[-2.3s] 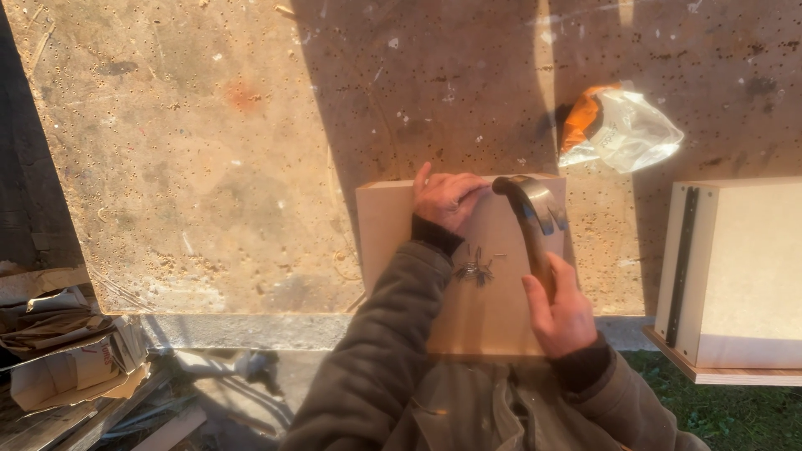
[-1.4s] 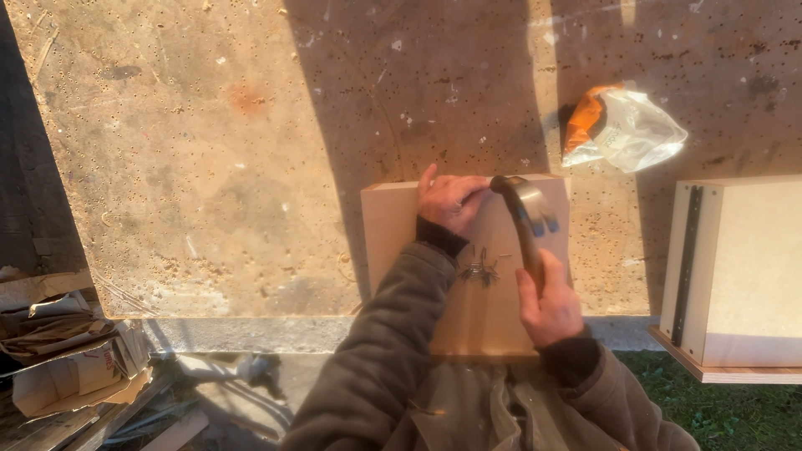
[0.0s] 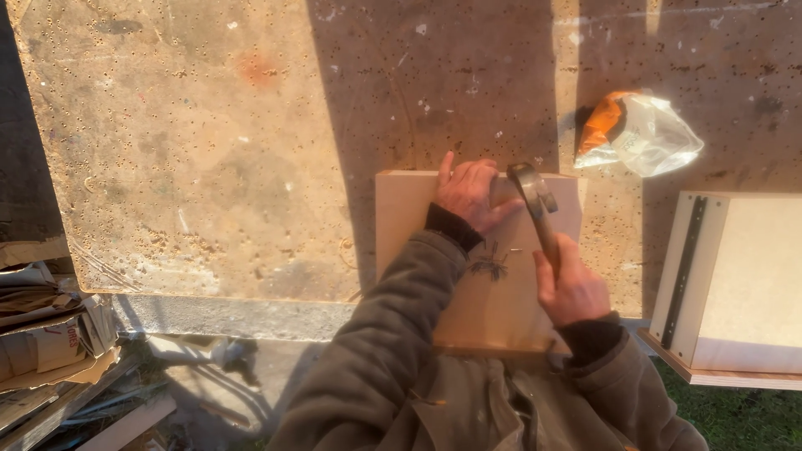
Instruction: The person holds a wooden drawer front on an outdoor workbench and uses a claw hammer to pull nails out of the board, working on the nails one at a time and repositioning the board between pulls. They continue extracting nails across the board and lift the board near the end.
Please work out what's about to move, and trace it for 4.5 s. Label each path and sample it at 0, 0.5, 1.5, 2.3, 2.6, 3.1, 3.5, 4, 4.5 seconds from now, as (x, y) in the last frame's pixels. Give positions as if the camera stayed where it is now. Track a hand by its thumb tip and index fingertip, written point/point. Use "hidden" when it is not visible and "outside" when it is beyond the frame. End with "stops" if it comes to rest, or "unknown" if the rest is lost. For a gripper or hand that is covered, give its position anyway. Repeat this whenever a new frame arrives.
claw hammer: (536, 204) (553, 216) (560, 227) (566, 224) (566, 223) (565, 224) (565, 225) (568, 221) (566, 231)
left hand: (521, 202)/(493, 177) (511, 214)/(495, 167) (499, 254)/(497, 250) (469, 269)/(469, 263) (456, 264)/(457, 255) (458, 263)/(470, 257) (464, 253)/(465, 249) (469, 265)/(471, 257) (460, 239)/(461, 235)
right hand: (538, 257)/(556, 236) (550, 268)/(564, 255) (558, 275)/(572, 262) (564, 276)/(579, 262) (565, 276)/(580, 262) (566, 277)/(580, 262) (565, 277)/(579, 263) (563, 274)/(579, 261) (564, 281)/(580, 266)

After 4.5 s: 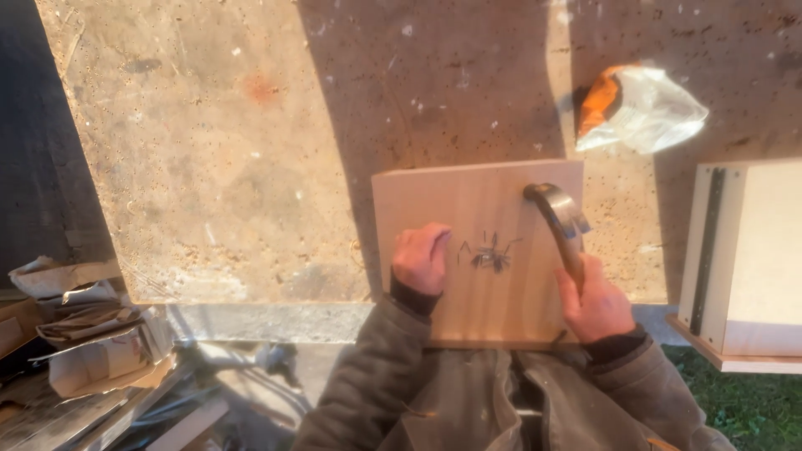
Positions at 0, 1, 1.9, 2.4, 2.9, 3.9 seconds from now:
claw hammer: (560, 222) (556, 226) (484, 211) (487, 206) (489, 213) (466, 207)
small nail: (447, 231) (446, 179) (445, 180) (447, 179) hidden hidden
left hand: (448, 233)/(447, 229) (444, 183)/(441, 178) (441, 184)/(440, 179) (442, 185)/(442, 180) (432, 191)/(427, 164) (416, 185)/(416, 163)
right hand: (561, 272)/(576, 257) (558, 284)/(575, 263) (489, 262)/(502, 229) (495, 263)/(508, 231) (491, 261)/(504, 226) (484, 252)/(493, 224)

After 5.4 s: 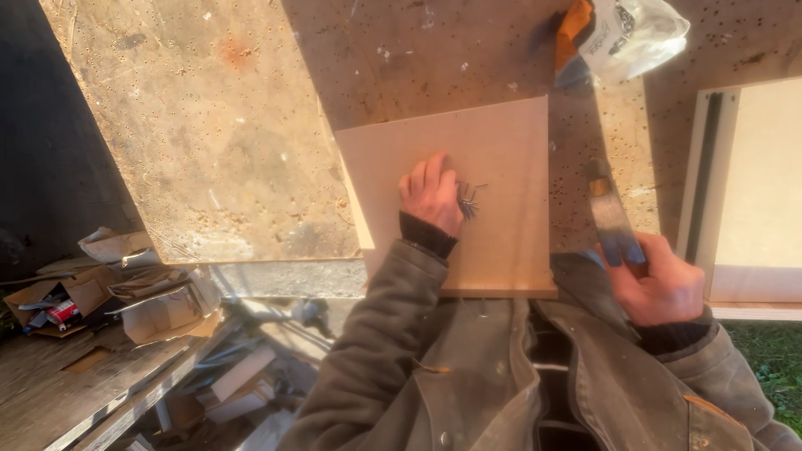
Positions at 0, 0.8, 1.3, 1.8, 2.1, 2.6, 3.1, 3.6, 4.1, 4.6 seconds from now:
claw hammer: (613, 225) (614, 251) (697, 267) outside outside outside outside outside outside outside
wooden drawer with metal runners: (756, 198) (756, 198) (756, 198) (756, 198) (801, 156) outside (797, 160) outside outside outside
left hand: (453, 186)/(451, 179) (402, 163)/(398, 145) (576, 180)/(577, 170) (627, 208)/(617, 206) (626, 203)/(613, 202) (638, 187)/(626, 188) (635, 177)/(624, 180) (646, 191)/(634, 192) (660, 212)/(643, 215) (618, 235)/(602, 234)
right hand: (603, 248)/(625, 240) (590, 279)/(611, 279) (675, 303)/(703, 296) outside outside outside outside outside outside outside

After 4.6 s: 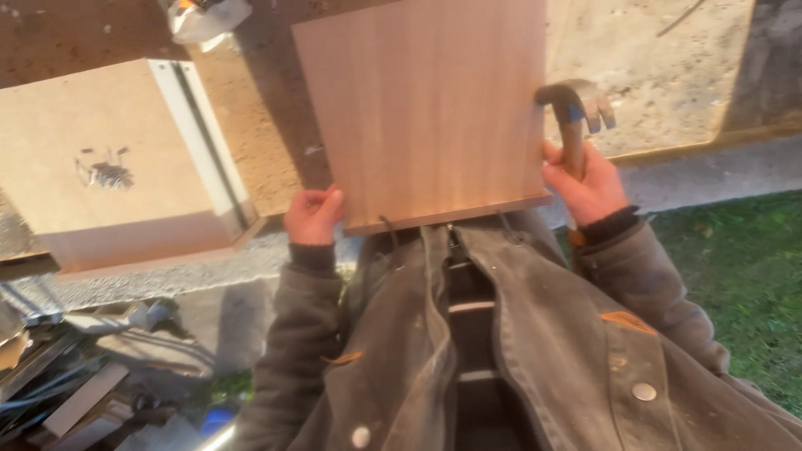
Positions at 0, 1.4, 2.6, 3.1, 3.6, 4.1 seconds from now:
claw hammer: (573, 119) (599, 121) (455, 186) (423, 193) (372, 218) (372, 222)
left hand: (336, 195)/(328, 196) (331, 216)/(325, 213) (356, 225)/(350, 227) (350, 230)/(343, 233) stops
right hand: (549, 170)/(555, 158) (567, 172)/(573, 160) (468, 215)/(452, 195) (449, 222)/(437, 205) (399, 238)/(375, 217) (397, 242)/(373, 219)

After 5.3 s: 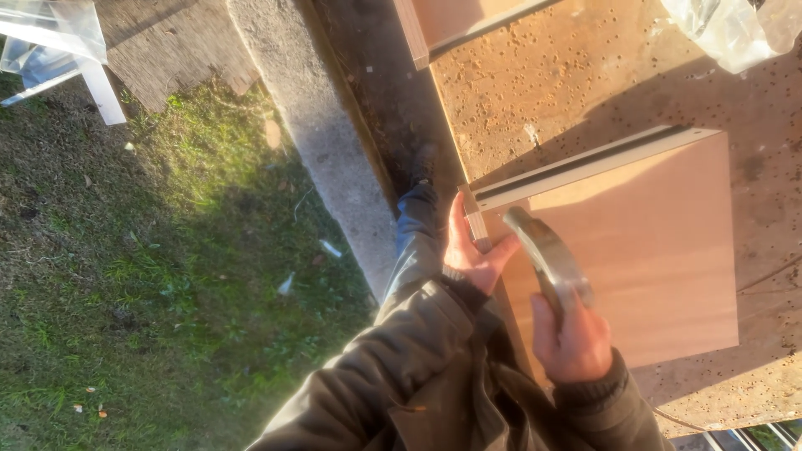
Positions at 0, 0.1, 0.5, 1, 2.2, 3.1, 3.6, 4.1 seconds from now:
claw hammer: (551, 261) (542, 250) (546, 241) (599, 292) (554, 262) hidden hidden hidden
left hand: (518, 239)/(460, 194) (519, 240)/(463, 191) (523, 238)/(460, 190) (525, 237)/(461, 189) (530, 236)/(464, 187) outside outside outside
right hand: (541, 298)/(557, 276) (533, 293)/(552, 262) (535, 286)/(548, 265) (565, 303)/(577, 286) (548, 293)/(558, 300) unknown

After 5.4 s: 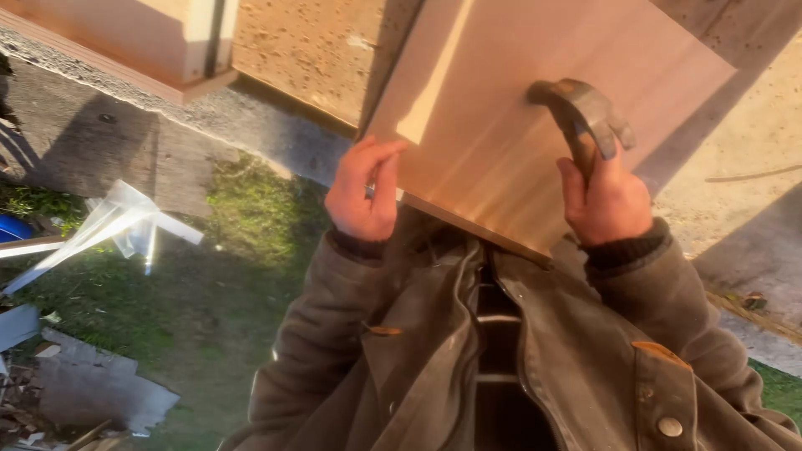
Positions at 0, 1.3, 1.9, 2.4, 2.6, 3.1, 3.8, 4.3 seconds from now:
claw hammer: (581, 125) (614, 245) (609, 243) (606, 243) (616, 243) (626, 248) (609, 250) (624, 246)
left hand: (393, 153)/(394, 143) (544, 236)/(542, 232) (547, 233)/(547, 232) stops
right hand: (566, 162)/(595, 133) (632, 279)/(641, 250) (625, 278)/(637, 257) (623, 274)/(630, 250) (632, 279)/(639, 256) (638, 281)/(646, 257) (625, 286)/(629, 259) (635, 281)/(637, 251)

